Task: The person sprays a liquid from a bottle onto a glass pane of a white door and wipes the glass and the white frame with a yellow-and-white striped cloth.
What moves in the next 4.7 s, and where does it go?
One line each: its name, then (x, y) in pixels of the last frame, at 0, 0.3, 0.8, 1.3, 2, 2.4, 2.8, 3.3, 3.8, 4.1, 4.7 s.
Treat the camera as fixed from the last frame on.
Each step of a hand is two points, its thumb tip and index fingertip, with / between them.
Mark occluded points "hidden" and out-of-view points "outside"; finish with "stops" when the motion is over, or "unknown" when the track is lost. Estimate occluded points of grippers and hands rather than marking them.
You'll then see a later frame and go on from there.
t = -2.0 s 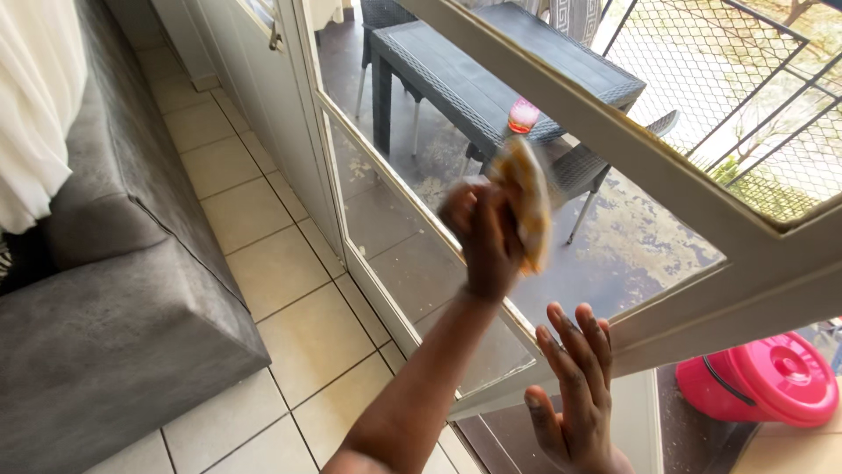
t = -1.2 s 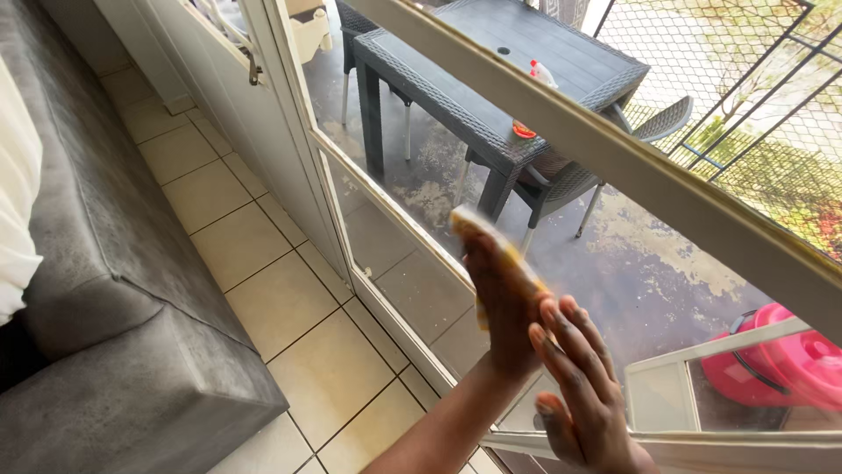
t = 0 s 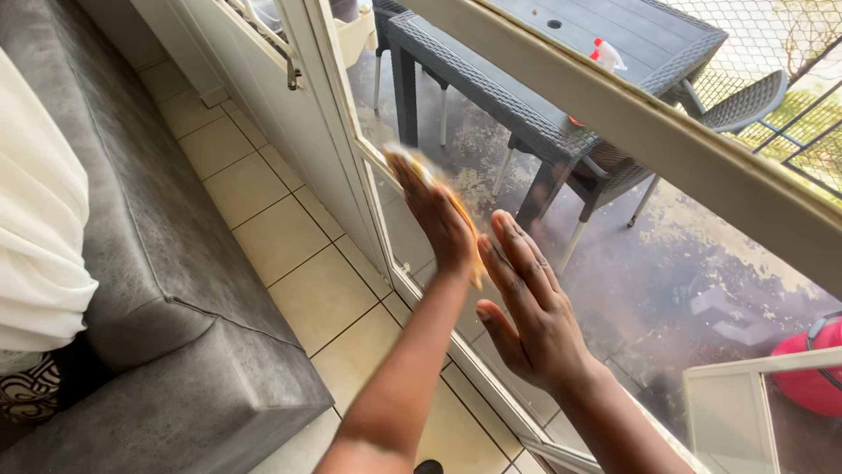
yellow-and-white striped cloth: (441, 204) (412, 124) (384, 61) (413, 180) (488, 177) (502, 199) (532, 255) (654, 320) (782, 414) (760, 413) outside
left hand: (440, 190)/(403, 157) (424, 135)/(384, 94) (379, 61)/(341, 26) (394, 153)/(367, 144) (492, 202)/(441, 155) (519, 231)/(468, 180) (549, 268)/(488, 213) (708, 366)/(660, 290) outside outside/(825, 432) outside
right hand: (479, 304)/(488, 239) (459, 277)/(468, 218) (464, 275)/(463, 231) (515, 317)/(500, 283) (586, 383)/(567, 347) (647, 451)/(622, 405) outside outside outside outside outside

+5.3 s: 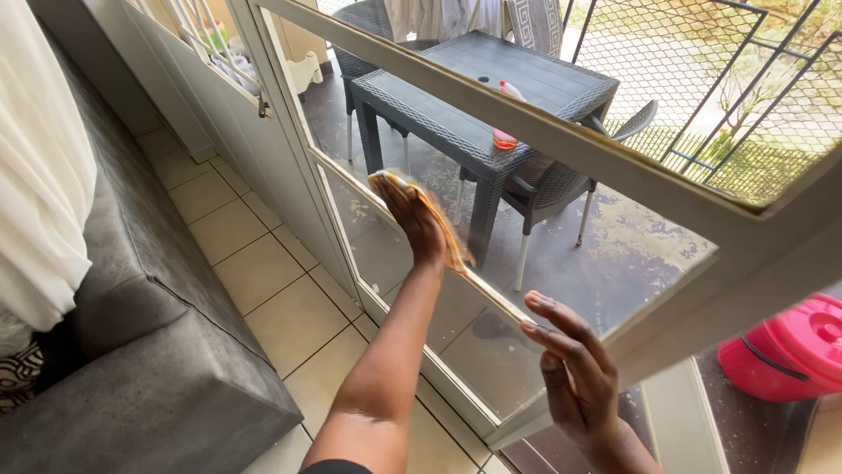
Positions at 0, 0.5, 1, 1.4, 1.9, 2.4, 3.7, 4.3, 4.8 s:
yellow-and-white striped cloth: (426, 213) (411, 203) (343, 136) (359, 154) (393, 181) (517, 220) (436, 174) (322, 149) (577, 295)
left hand: (410, 191)/(380, 178) (412, 197)/(393, 176) (398, 175)/(387, 153) (387, 185)/(382, 166) (406, 192)/(402, 181) (554, 269)/(559, 223) (465, 211)/(467, 168) (351, 135)/(336, 120) (611, 337)/(609, 290)
right hand: (546, 347)/(527, 325) (418, 220)/(407, 203) (391, 211)/(381, 197) (405, 202)/(397, 190) (412, 205)/(408, 193) (503, 275)/(503, 260) (480, 267)/(474, 257) (436, 229)/(427, 223) (611, 389)/(598, 371)

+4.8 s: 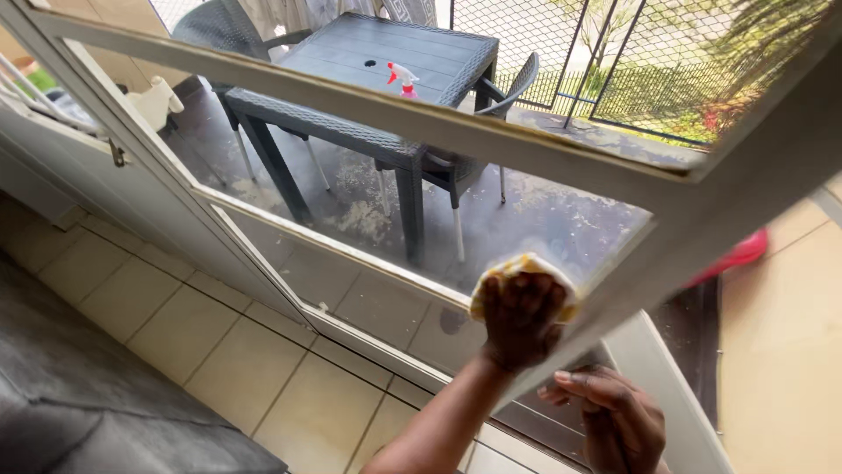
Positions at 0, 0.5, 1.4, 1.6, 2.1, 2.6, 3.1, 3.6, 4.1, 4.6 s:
yellow-and-white striped cloth: (524, 283) (532, 257) (552, 418) (599, 431) (649, 315) (561, 206) (457, 214) (404, 207) (438, 221) (481, 308)
left hand: (565, 315)/(552, 271) (580, 291)/(549, 235) (537, 422)/(504, 376) (550, 436)/(550, 390) (623, 308)/(610, 272) (557, 218)/(520, 200) (455, 226)/(439, 225) (436, 194)/(427, 185) (489, 211)/(481, 203) (566, 243)/(564, 221)
right hand: (584, 389)/(568, 375) (667, 428)/(642, 413) (671, 392)/(650, 396) (676, 353)/(651, 357) (641, 287)/(625, 289) (555, 178)/(546, 184) (454, 199)/(449, 196) (383, 194)/(378, 217) (421, 208)/(411, 215) (533, 332)/(523, 323)

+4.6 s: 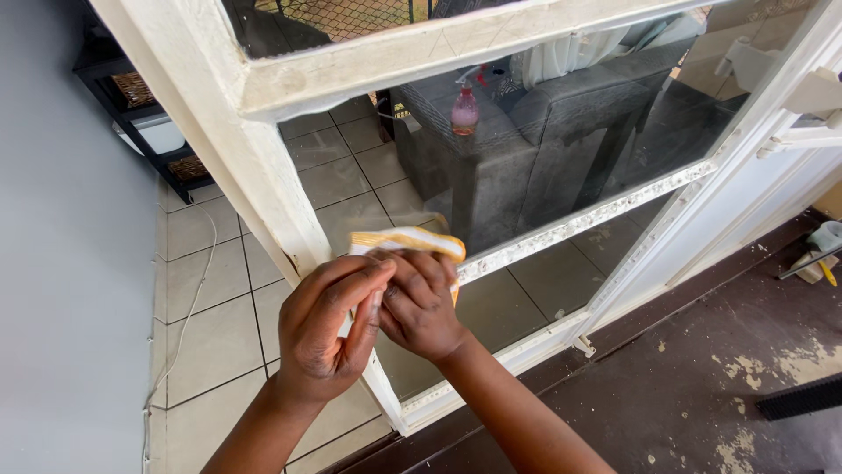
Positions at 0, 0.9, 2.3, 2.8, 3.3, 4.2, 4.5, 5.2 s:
yellow-and-white striped cloth: (408, 257) (411, 178) (406, 215) (379, 194) (607, 172) (450, 242) (507, 232) (615, 185)
left hand: (375, 285)/(382, 263) (416, 276)/(418, 254) (422, 278)/(431, 254) (405, 295)/(394, 254) (401, 276)/(386, 250) (375, 293)/(376, 272) (475, 298)/(470, 277) (641, 242)/(627, 229)
right hand: (366, 299)/(369, 268) (360, 232)/(357, 171) (371, 265)/(366, 220) (342, 247)/(332, 197) (611, 169)/(656, 147) (426, 243)/(487, 226) (504, 224)/(545, 206) (601, 195)/(635, 171)

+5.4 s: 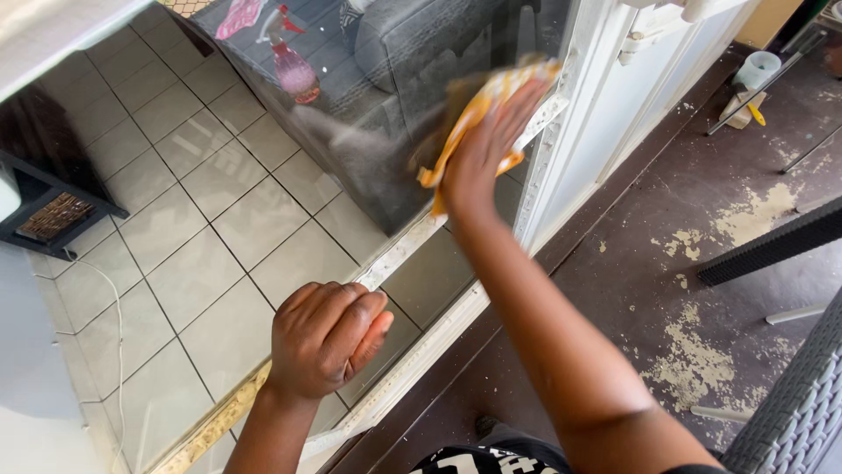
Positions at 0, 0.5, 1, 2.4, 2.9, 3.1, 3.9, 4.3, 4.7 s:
yellow-and-white striped cloth: (484, 125) (498, 103) (512, 103) (526, 72) (498, 57) (363, 58) (120, 395) (32, 318) (149, 327)
left hand: (396, 310)/(379, 298) (423, 303)/(402, 306) (421, 307)/(403, 304) (423, 308)/(405, 303) (429, 308)/(403, 301) (426, 333)/(398, 317) outside outside outside
right hand: (496, 101)/(538, 72) (492, 104)/(535, 52) (520, 70)/(562, 37) (503, 99)/(553, 31) (466, 97)/(511, 23) (339, 162)/(351, 58) (105, 446)/(31, 447) (21, 395)/outside (130, 367)/(128, 304)

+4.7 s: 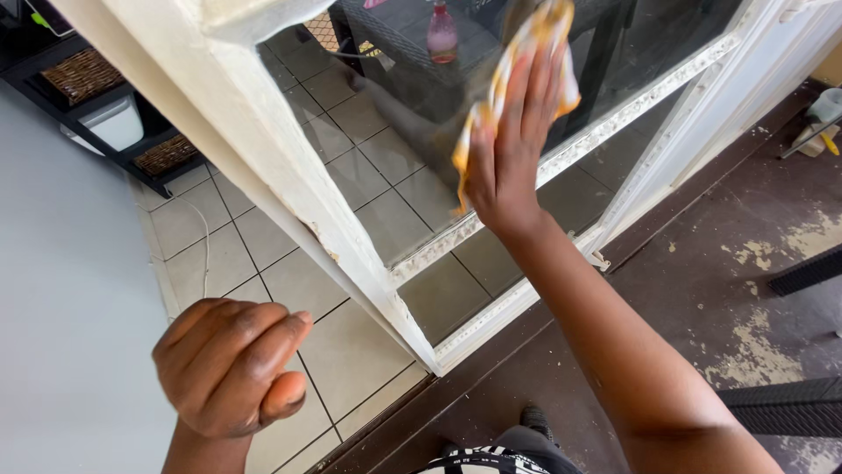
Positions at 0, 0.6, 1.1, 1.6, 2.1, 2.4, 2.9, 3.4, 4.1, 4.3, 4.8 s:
yellow-and-white striped cloth: (516, 95) (399, 240) (605, 113) (471, 203) (643, 91) (699, 53) (565, 150) (692, 53) (508, 175) (433, 225) (366, 210)
left hand: (301, 377)/(301, 316) (325, 372)/(322, 316) (378, 377)/(383, 329) (536, 326)/(528, 278) (646, 237)/(627, 211) (645, 231)/(621, 218) (634, 236)/(617, 210) (646, 220)/(626, 207) (534, 268)/(523, 239) (483, 303)/(477, 271) (417, 332)/(418, 288)
right hand: (475, 138)/(508, 74) (357, 274)/(401, 212) (624, 80)/(666, 67) (440, 210)/(503, 178) (664, 67)/(697, 54) (745, 16)/(767, 13) (550, 147)/(599, 116) (733, 12)/(754, 11) (484, 176)/(538, 145) (393, 256)/(449, 206) (348, 265)/(338, 216)

